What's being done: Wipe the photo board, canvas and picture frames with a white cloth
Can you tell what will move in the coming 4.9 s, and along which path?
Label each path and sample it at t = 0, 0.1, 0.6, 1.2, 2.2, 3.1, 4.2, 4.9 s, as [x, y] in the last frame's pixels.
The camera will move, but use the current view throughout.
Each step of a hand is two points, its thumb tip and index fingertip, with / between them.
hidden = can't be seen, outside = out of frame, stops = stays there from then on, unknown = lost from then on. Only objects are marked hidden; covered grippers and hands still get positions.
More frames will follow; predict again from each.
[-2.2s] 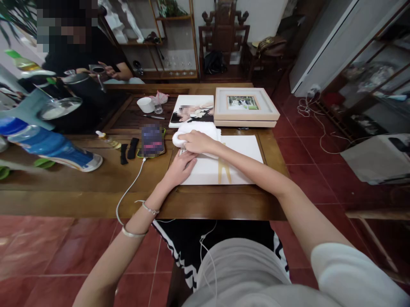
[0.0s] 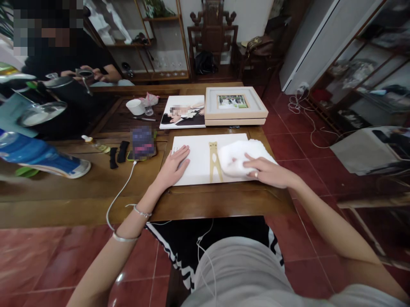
white cloth: [246, 159] [241, 142] [248, 167] [237, 139] [223, 140] [214, 143] [198, 171] [189, 137]
left hand: [190, 160]/[193, 151] [190, 160]/[193, 151] [191, 160]/[193, 151] [190, 160]/[193, 151] [189, 160]/[193, 151] [188, 159]/[193, 151] [171, 151]/[177, 137] [189, 159]/[194, 156]
right hand: [249, 174]/[248, 178] [240, 154]/[236, 156] [252, 189]/[245, 192] [232, 149]/[228, 150] [214, 151]/[206, 151] [205, 161]/[196, 156] [193, 196]/[183, 194] [181, 143]/[176, 147]

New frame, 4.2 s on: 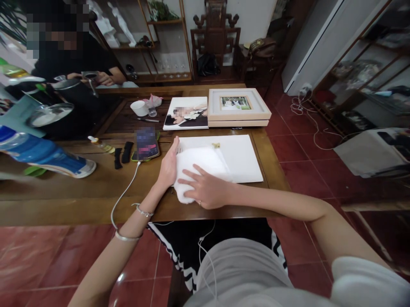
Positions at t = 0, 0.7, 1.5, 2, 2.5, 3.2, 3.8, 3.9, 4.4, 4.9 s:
white cloth: [201, 171] [192, 138] [250, 142] [246, 157] [245, 154] [241, 140] [246, 164] [243, 152] [228, 167] [221, 143]
left hand: [174, 152]/[181, 137] [192, 159]/[196, 157] [191, 159]/[194, 151] [191, 161]/[195, 152] unknown
right hand: [196, 196]/[186, 195] [184, 144]/[179, 148] [246, 154]/[241, 158] [247, 173]/[238, 177] [241, 173]/[234, 174] [234, 153]/[229, 154] [243, 185]/[238, 187] [238, 169]/[233, 170] [217, 190]/[209, 188] [212, 159]/[206, 157]

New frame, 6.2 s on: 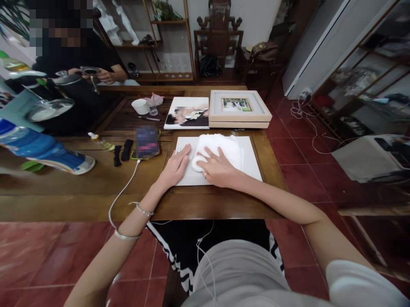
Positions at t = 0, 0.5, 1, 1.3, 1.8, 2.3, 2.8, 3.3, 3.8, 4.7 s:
white cloth: [217, 153] [210, 175] [201, 143] [195, 137] [245, 143] [250, 148] [244, 152] [246, 151] [247, 161] [231, 162]
left hand: [189, 157]/[193, 147] [188, 156]/[192, 145] [192, 160]/[197, 155] stops
right hand: [204, 171]/[197, 166] [204, 199]/[198, 202] [190, 143]/[187, 146] [184, 144]/[181, 146] [238, 159]/[236, 159] [255, 163]/[242, 164] [242, 173]/[231, 173] [244, 170]/[234, 170] [247, 181]/[237, 182] [224, 184]/[212, 182]

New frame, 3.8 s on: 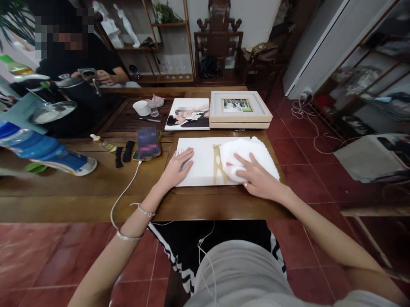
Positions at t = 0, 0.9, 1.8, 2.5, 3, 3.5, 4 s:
white cloth: [247, 161] [231, 163] [222, 160] [219, 146] [222, 159] [204, 164] [219, 146]
left hand: [193, 162]/[197, 153] [194, 162]/[197, 154] [194, 162]/[197, 154] [192, 161]/[196, 151] [191, 160]/[196, 151] [181, 156]/[189, 142] [193, 161]/[196, 154]
right hand: [248, 181]/[237, 182] [225, 185]/[213, 183] [212, 184]/[200, 179] [208, 163]/[199, 158] [214, 178]/[202, 174] [195, 189]/[185, 186] [212, 159]/[206, 160]

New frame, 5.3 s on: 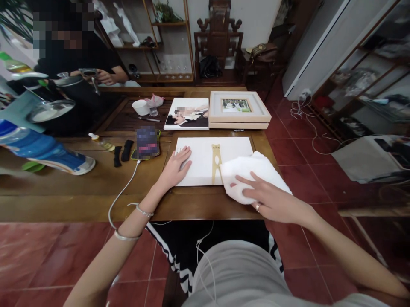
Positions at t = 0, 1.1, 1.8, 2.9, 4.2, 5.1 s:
white cloth: [253, 178] [250, 171] [249, 163] [249, 164] [247, 162] [248, 167]
right hand: [257, 204]/[247, 207] [254, 194]/[246, 197] [248, 184]/[239, 186] [247, 184]/[237, 185] [247, 181]/[239, 183] [254, 186]/[251, 189]

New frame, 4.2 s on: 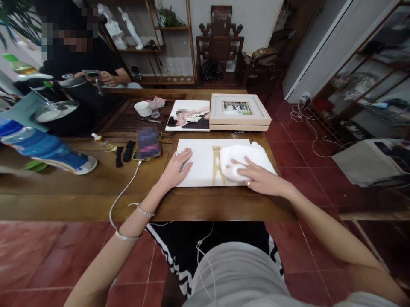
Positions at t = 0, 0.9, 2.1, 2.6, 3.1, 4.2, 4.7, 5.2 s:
white cloth: [247, 164] [248, 168] [237, 146] [223, 175] [221, 152] [207, 174] [216, 143] [221, 140]
left hand: [192, 163]/[195, 153] [193, 163]/[195, 153] [192, 163]/[195, 153] [192, 163]/[194, 153] [192, 163]/[194, 153] [184, 157]/[189, 144] [191, 160]/[196, 155] [191, 160]/[196, 155]
right hand: [247, 182]/[239, 184] [254, 187]/[251, 190] [228, 153]/[226, 155] [223, 199]/[214, 201] [214, 169]/[204, 166] [199, 198]/[189, 201] [206, 153]/[200, 154] [216, 148]/[213, 150]

